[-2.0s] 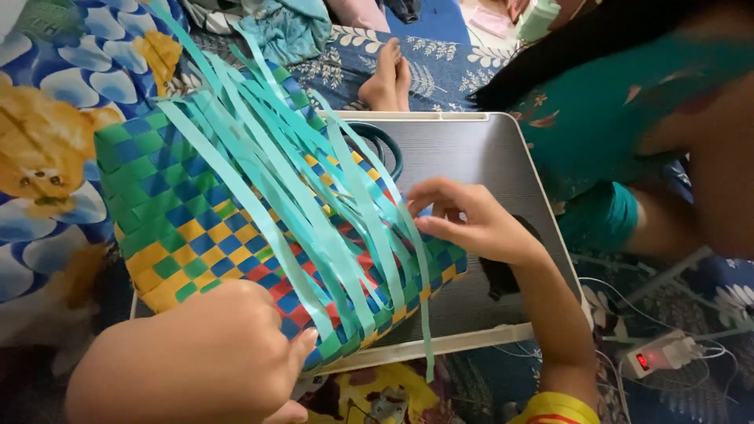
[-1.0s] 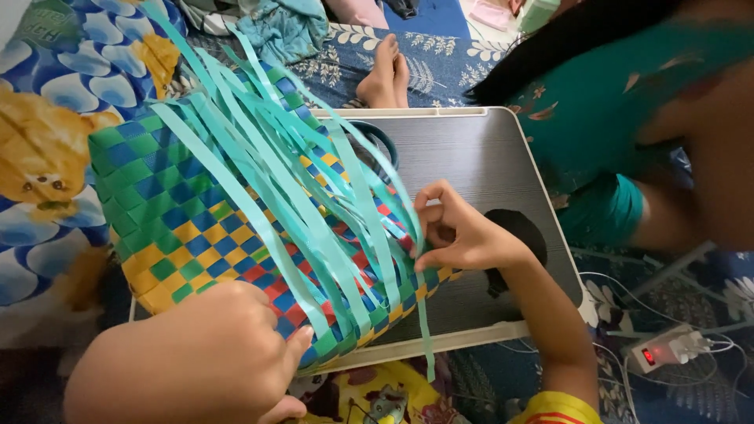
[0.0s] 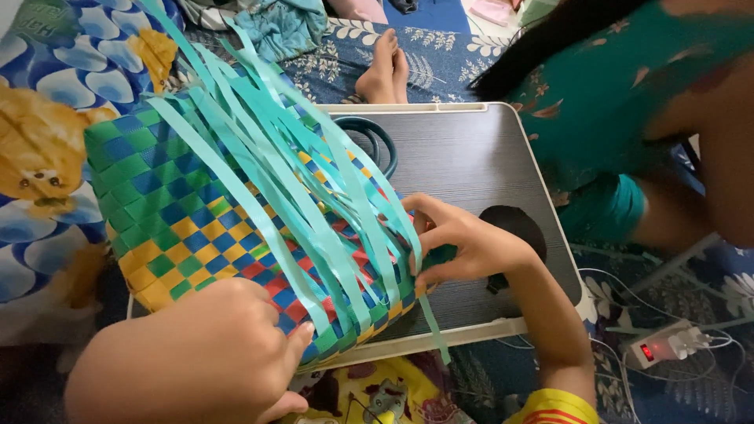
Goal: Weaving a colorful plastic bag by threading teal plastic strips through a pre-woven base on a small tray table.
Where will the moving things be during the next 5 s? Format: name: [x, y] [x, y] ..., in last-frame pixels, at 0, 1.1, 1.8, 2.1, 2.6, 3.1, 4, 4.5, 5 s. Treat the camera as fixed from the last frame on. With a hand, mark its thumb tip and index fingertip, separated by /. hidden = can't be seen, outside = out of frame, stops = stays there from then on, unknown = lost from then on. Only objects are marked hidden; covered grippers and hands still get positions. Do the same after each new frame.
bundle of teal plastic strips: [280, 179] [280, 179] [280, 179] [280, 179] [280, 179] [280, 179] [280, 179] [288, 169] [290, 167]
long teal plastic strip: [389, 194] [533, 167] [420, 133] [422, 124] [413, 118] [348, 143] [344, 138] stops
left hand: [299, 409]/[308, 330] [305, 409]/[311, 324] [303, 407]/[313, 322] [307, 400]/[309, 324] [310, 403]/[307, 326] [310, 404]/[305, 323] [205, 232]/[271, 149] [281, 178]/[337, 145] [311, 177]/[334, 159]
right hand: [420, 290]/[405, 278] [401, 209]/[400, 206] [392, 228]/[401, 214] [394, 216]/[405, 201] [383, 198]/[393, 180] [380, 191]/[370, 167] [359, 163]/[352, 179] [313, 170]/[289, 146] [323, 190]/[304, 146]

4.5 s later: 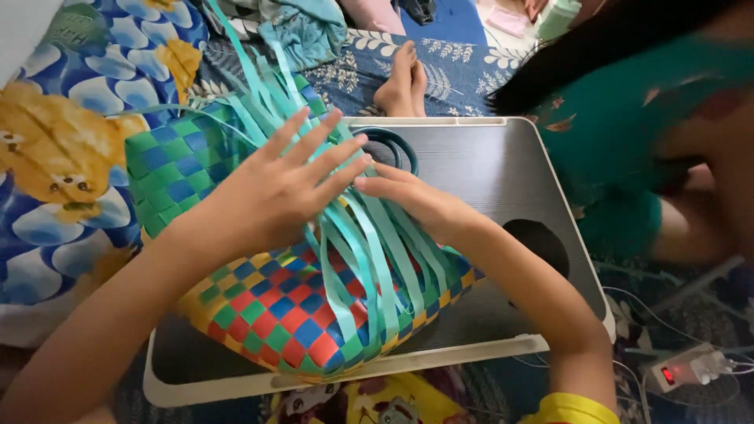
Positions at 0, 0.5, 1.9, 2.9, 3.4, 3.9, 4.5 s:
multicolored woven plastic bag: [280, 236] [276, 234] [282, 220] stops
bundle of teal plastic strips: [316, 183] [318, 180] [285, 164] [271, 179] [237, 174] [246, 177] [266, 192]
long teal plastic strip: [372, 153] [372, 153] [372, 153] [324, 138] [350, 97] [338, 100] hidden
left hand: [309, 191]/[366, 160] [337, 190]/[361, 173] [313, 153]/[301, 177] [332, 179]/[336, 172] [283, 153]/[279, 168] [286, 149]/[346, 147] [323, 178]/[312, 199]
right hand: [341, 184]/[317, 159] [351, 205]/[332, 160] [375, 176]/[358, 188] [366, 190]/[366, 190] [394, 156]/[387, 153] [388, 158]/[385, 171] [358, 198]/[364, 201]

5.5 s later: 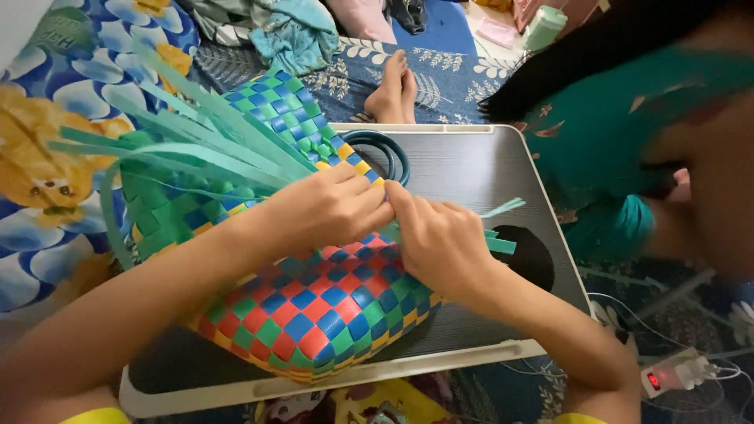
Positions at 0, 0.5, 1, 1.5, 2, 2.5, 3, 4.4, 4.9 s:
multicolored woven plastic bag: [269, 233] [269, 233] [269, 233] [269, 233] [269, 233] [287, 208] [287, 203] [282, 207] [282, 207]
bundle of teal plastic strips: [312, 194] [304, 190] [517, 135] [616, 170] [688, 74] [547, 137] [513, 231] [462, 198] [462, 196]
left hand: [380, 197]/[373, 205] [325, 164]/[302, 181] [497, 75]/[467, 102] [570, 120]/[629, 98] [512, 179]/[478, 182] [433, 305]/[415, 289] [426, 317]/[418, 299] stops
right hand: [408, 221]/[392, 187] [434, 221]/[414, 205] [632, 252]/[620, 227] [623, 272]/[639, 272] [645, 87]/[645, 90] [568, 205]/[568, 199] [530, 308]/[547, 290] [492, 262]/[498, 269] [490, 252]/[500, 260]

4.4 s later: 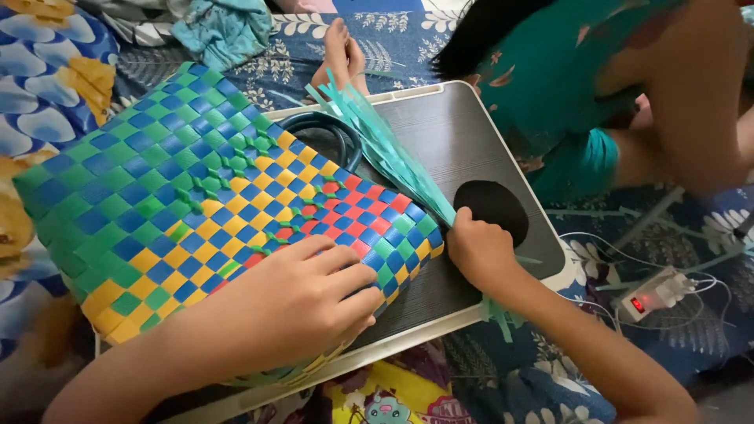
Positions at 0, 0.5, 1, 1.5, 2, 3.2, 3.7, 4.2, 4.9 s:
bundle of teal plastic strips: [412, 177] [412, 174] [426, 157] [419, 160] [406, 187] [412, 195] stops
round black pad: [491, 214] [491, 214] [491, 214] [491, 214] [491, 214] [510, 198] [660, 243] [512, 101] [430, 132]
left hand: [375, 318]/[367, 301] [374, 314]/[364, 297] [368, 306]/[358, 300] [364, 327]/[353, 305] [357, 321]/[351, 303] [352, 310]/[358, 295] [364, 309]/[351, 299] [367, 315]/[359, 311] [360, 323]/[343, 311]
right hand: [460, 232]/[465, 238] [456, 222]/[466, 229] [468, 198]/[473, 207] [454, 207]/[464, 217] [431, 258]/[458, 246] [489, 217]/[530, 157] [701, 242]/[677, 184] [536, 119]/[510, 58] [450, 83]/[460, 49]

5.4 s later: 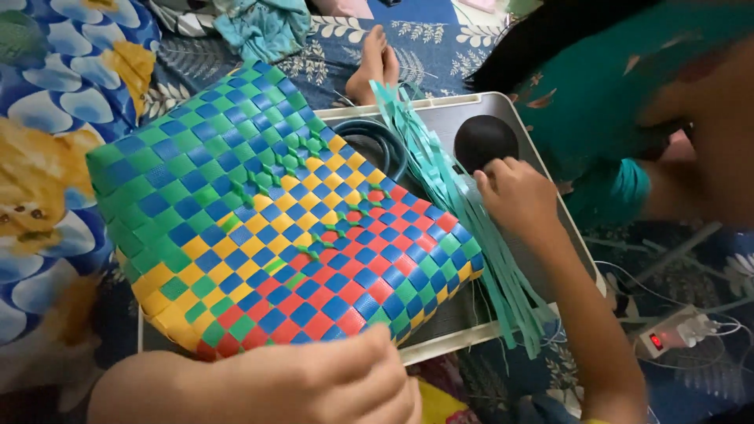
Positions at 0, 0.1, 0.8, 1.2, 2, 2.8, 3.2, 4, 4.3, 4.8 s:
multicolored woven plastic bag: [276, 224] [276, 224] [276, 224] [276, 224] [276, 224] [264, 246] [266, 241] [259, 249] [264, 238] [256, 237]
narrow teal plastic strip: hidden [452, 163] [562, 132] [490, 297] [456, 354] outside [402, 385] [408, 420] [428, 372] [414, 385]
left hand: [402, 415]/[408, 387] outside/[410, 402] outside/[400, 393] [329, 319]/[323, 305] [305, 311]/[286, 318] [365, 401]/[315, 383] outside/[351, 415] outside/[382, 411] outside/[349, 388] outside/[350, 356]
right hand: [476, 173]/[484, 175] [474, 186]/[490, 194] [591, 237]/[594, 275] [514, 371]/[529, 391] [581, 423]/[545, 418] [425, 404]/[412, 360] outside outside/[416, 417] [440, 408]/[440, 382] [395, 385]/[395, 361]

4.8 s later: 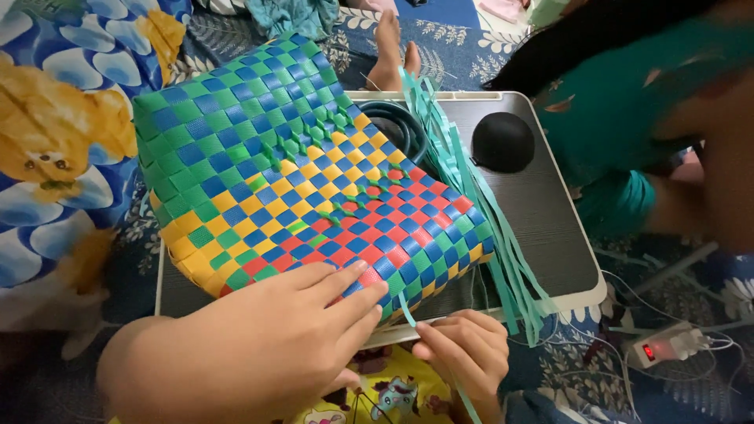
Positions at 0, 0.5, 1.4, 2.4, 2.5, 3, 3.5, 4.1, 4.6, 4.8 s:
multicolored woven plastic bag: [300, 193] [302, 192] [304, 193] [313, 198] [313, 198] [313, 198] [313, 198] [313, 198] [335, 177] [329, 178]
narrow teal plastic strip: [430, 351] [445, 366] [423, 324] [425, 327] [420, 320] [278, 174] [299, 166] [331, 158] [338, 164] [334, 167]
left hand: [368, 390]/[377, 313] [367, 388]/[380, 310] [362, 386]/[371, 316] [379, 230]/[339, 240] [364, 224]/[347, 220] [54, 5]/[57, 35] [214, 85]/outside [300, 216]/[326, 165] [329, 252]/[344, 228] [323, 264]/[347, 231]
right hand: [412, 350]/[414, 328] [398, 310]/[405, 292] [438, 353]/[438, 363] [409, 337]/[457, 300] [418, 338]/[471, 302] [428, 345]/[446, 310] [427, 316]/[424, 314] [413, 321]/[409, 308] [424, 323]/[410, 288] [408, 316]/[409, 290]

